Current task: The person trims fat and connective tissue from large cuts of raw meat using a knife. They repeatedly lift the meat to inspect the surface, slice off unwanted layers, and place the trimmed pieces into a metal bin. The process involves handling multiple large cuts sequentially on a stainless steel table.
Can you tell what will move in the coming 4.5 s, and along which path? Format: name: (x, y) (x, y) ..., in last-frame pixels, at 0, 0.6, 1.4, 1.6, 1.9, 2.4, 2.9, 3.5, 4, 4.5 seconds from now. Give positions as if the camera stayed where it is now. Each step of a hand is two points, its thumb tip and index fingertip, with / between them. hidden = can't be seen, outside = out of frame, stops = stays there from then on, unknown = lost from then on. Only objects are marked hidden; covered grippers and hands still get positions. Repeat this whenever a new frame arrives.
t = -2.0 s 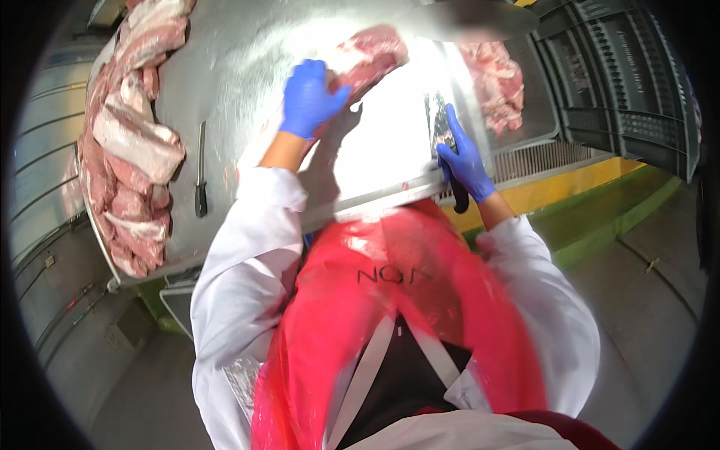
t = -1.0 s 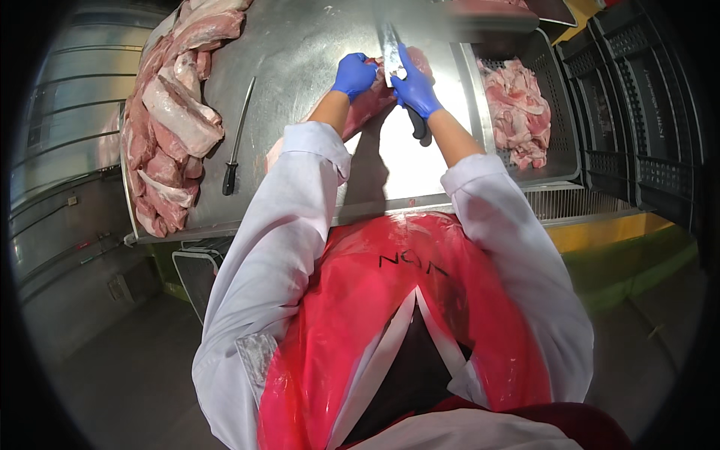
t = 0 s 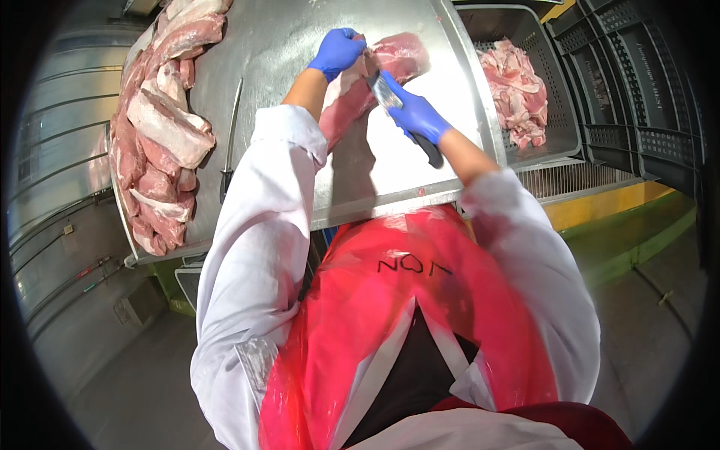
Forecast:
large black-handled knife: (394, 103) (397, 116) (375, 97) (386, 112) (388, 121) (374, 120) (393, 78) (374, 123) (356, 148) (336, 138)
long strip of pork fat: (366, 56) (352, 54) (350, 65) (354, 68) (345, 72) (329, 73) (331, 80) (332, 88) (298, 103) (270, 123)
left hand: (364, 42)/(362, 46) (340, 41)/(341, 45) (344, 60)/(345, 52) (352, 58)/(355, 51) (345, 53)/(347, 50) (320, 57)/(318, 49) (334, 100)/(326, 87) (336, 67)/(335, 59) (286, 60)/(289, 52) (244, 71)/(248, 63)
right hand: (391, 110)/(388, 73) (403, 130)/(402, 96) (372, 97)/(368, 63) (378, 107)/(373, 75) (384, 119)/(373, 88) (371, 123)/(365, 88) (390, 87)/(395, 54) (360, 115)/(353, 84) (353, 148)/(340, 117) (330, 138)/(319, 108)

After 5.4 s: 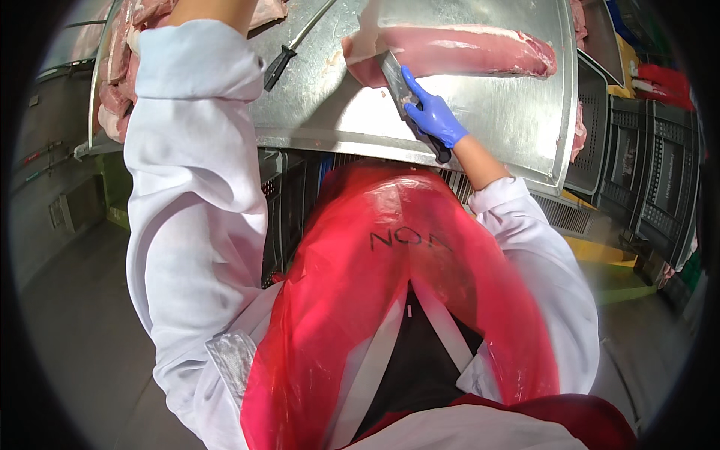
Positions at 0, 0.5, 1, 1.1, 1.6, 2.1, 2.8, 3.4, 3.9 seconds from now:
large black-handled knife: (408, 106) (353, 67) (472, 29) (503, 38) (514, 114) (501, 44) (486, 74) (472, 97) (474, 64)
long lean pork loin: (450, 52) (462, 34) (462, 34) (462, 34) (462, 34) (468, 36) (458, 47) stops
long strip of pork fat: (367, 28) (411, 9) outside outside (677, 112) hidden hidden hidden hidden
right hand: (402, 87)/(400, 51) (364, 80)/(353, 50) (468, 37)/(475, 11) (497, 51)/(509, 26) (514, 133)/(527, 106) (498, 53)/(509, 29) (485, 80)/(496, 52) (472, 106)/(479, 76) (475, 78)/(481, 49)

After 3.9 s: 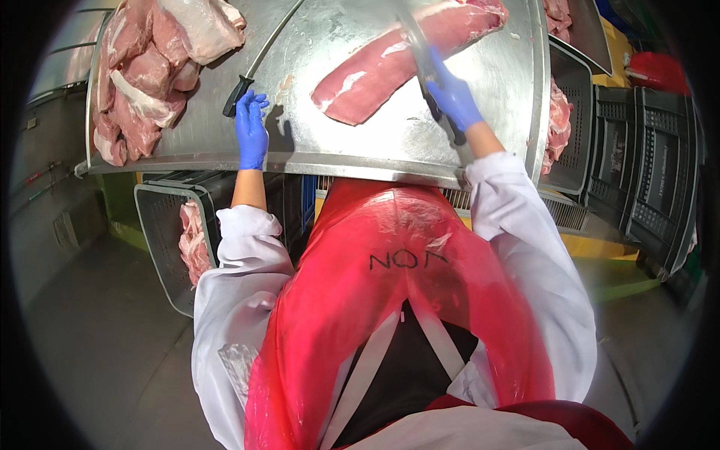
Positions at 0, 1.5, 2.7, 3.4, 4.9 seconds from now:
large black-handled knife: (428, 70) (396, 81) (396, 89) (371, 141) (472, 103)
small scrap of fat: hidden (330, 36) hidden (291, 89) hidden
left hand: (253, 102)/(254, 91) (331, 40)/(326, 43) (341, 76)/(333, 78) (287, 86)/(286, 86) (365, 112)/(353, 101)
right hand: (429, 85)/(434, 53) (395, 84)/(399, 51) (395, 95)/(400, 58) (378, 143)/(363, 114) (474, 114)/(482, 81)

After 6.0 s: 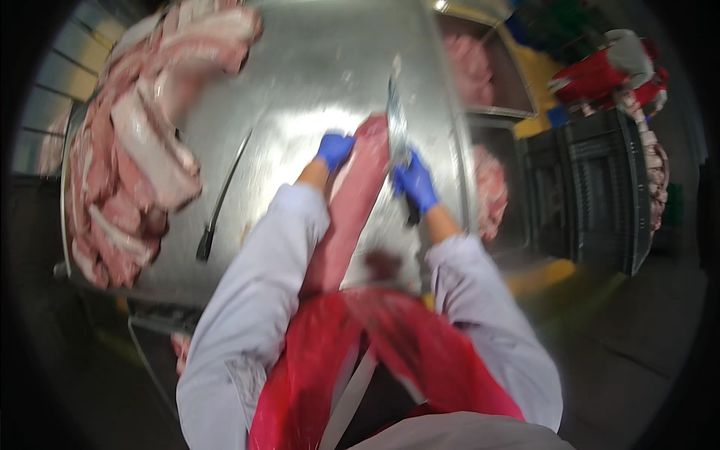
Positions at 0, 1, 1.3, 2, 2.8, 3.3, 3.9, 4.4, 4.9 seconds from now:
large black-handled knife: (399, 148) (375, 179) (371, 189) (347, 215) (302, 289) (341, 198) (398, 130) (397, 134) (391, 153)
long lean pork loin: (354, 197) (345, 204) (342, 207) (326, 220) (322, 218) (322, 218) (353, 183) (347, 192) (351, 191)
long pink strip of meat trimming: hidden (357, 148) (349, 155) (315, 177) (151, 300) (176, 422) hidden hidden hidden
left hand: (352, 139)/(347, 144) (354, 135)/(350, 138) (351, 132)/(345, 136) (308, 122)/(306, 128) (82, 356)/(76, 334) (160, 445)/outside (362, 141)/(356, 146) stops
right hand: (395, 166)/(404, 141) (373, 183)/(367, 150) (366, 191)/(360, 161) (347, 220)/(333, 188) (306, 287)/(279, 265) (336, 201)/(337, 186) (389, 134)/(401, 126) (388, 137)/(400, 115) (399, 165)/(384, 138)

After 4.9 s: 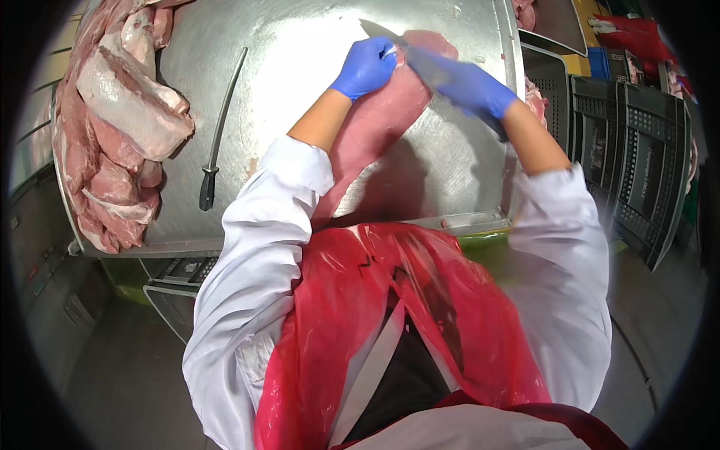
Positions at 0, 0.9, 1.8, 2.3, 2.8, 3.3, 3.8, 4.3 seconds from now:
large black-handled knife: (433, 73) (390, 136) (382, 164) (461, 199) (489, 207) (494, 182) (451, 164) (442, 170)
long lean pork loin: (380, 115) (360, 132) (360, 131) (413, 126) (357, 78) hidden hidden hidden
fat-covered pork loin: (135, 101) (135, 101) (135, 101) (135, 101) (135, 101) (135, 101) (119, 92) (135, 95)
short pink meat trimming: (391, 49) (355, 62) hidden hidden hidden hidden hidden hidden
lean pork loin half: hidden hidden (316, 174) (339, 47) hidden hidden hidden hidden
left hand: (395, 55)/(391, 55) (348, 46)/(349, 42) (336, 175)/(311, 147) (315, 13)/(347, 6) (352, 103)/(327, 62) outside (146, 89)/(113, 123) (125, 98)/(129, 95)
right hand: (442, 89)/(424, 54) (392, 149)/(377, 107) (393, 173)/(376, 142) (464, 219)/(471, 185) (482, 230)/(502, 203) (492, 201)/(508, 173) (454, 187)/(465, 154) (442, 194)/(455, 160)

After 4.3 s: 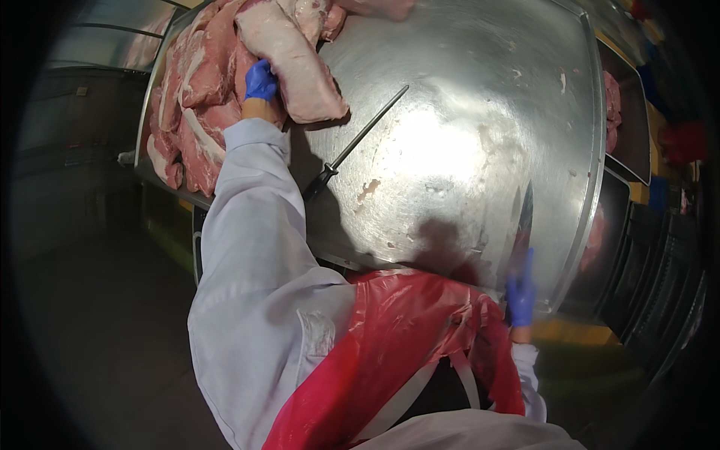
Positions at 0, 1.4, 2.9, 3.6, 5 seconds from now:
large black-handled knife: (520, 256) (546, 302) (561, 254) (546, 140) (520, 154)
fat-covered pork loin: (290, 61) (469, 60) (486, 139) (499, 144) (503, 163)
left hand: (283, 57)/(287, 57) (508, 74)/(486, 45) (495, 97)/(476, 67) (506, 105)/(503, 66) (503, 141)/(507, 107)
right hand: (512, 276)/(532, 252) (533, 320)/(557, 302) (552, 272)/(570, 253) (545, 141)/(555, 122) (518, 155)/(524, 132)

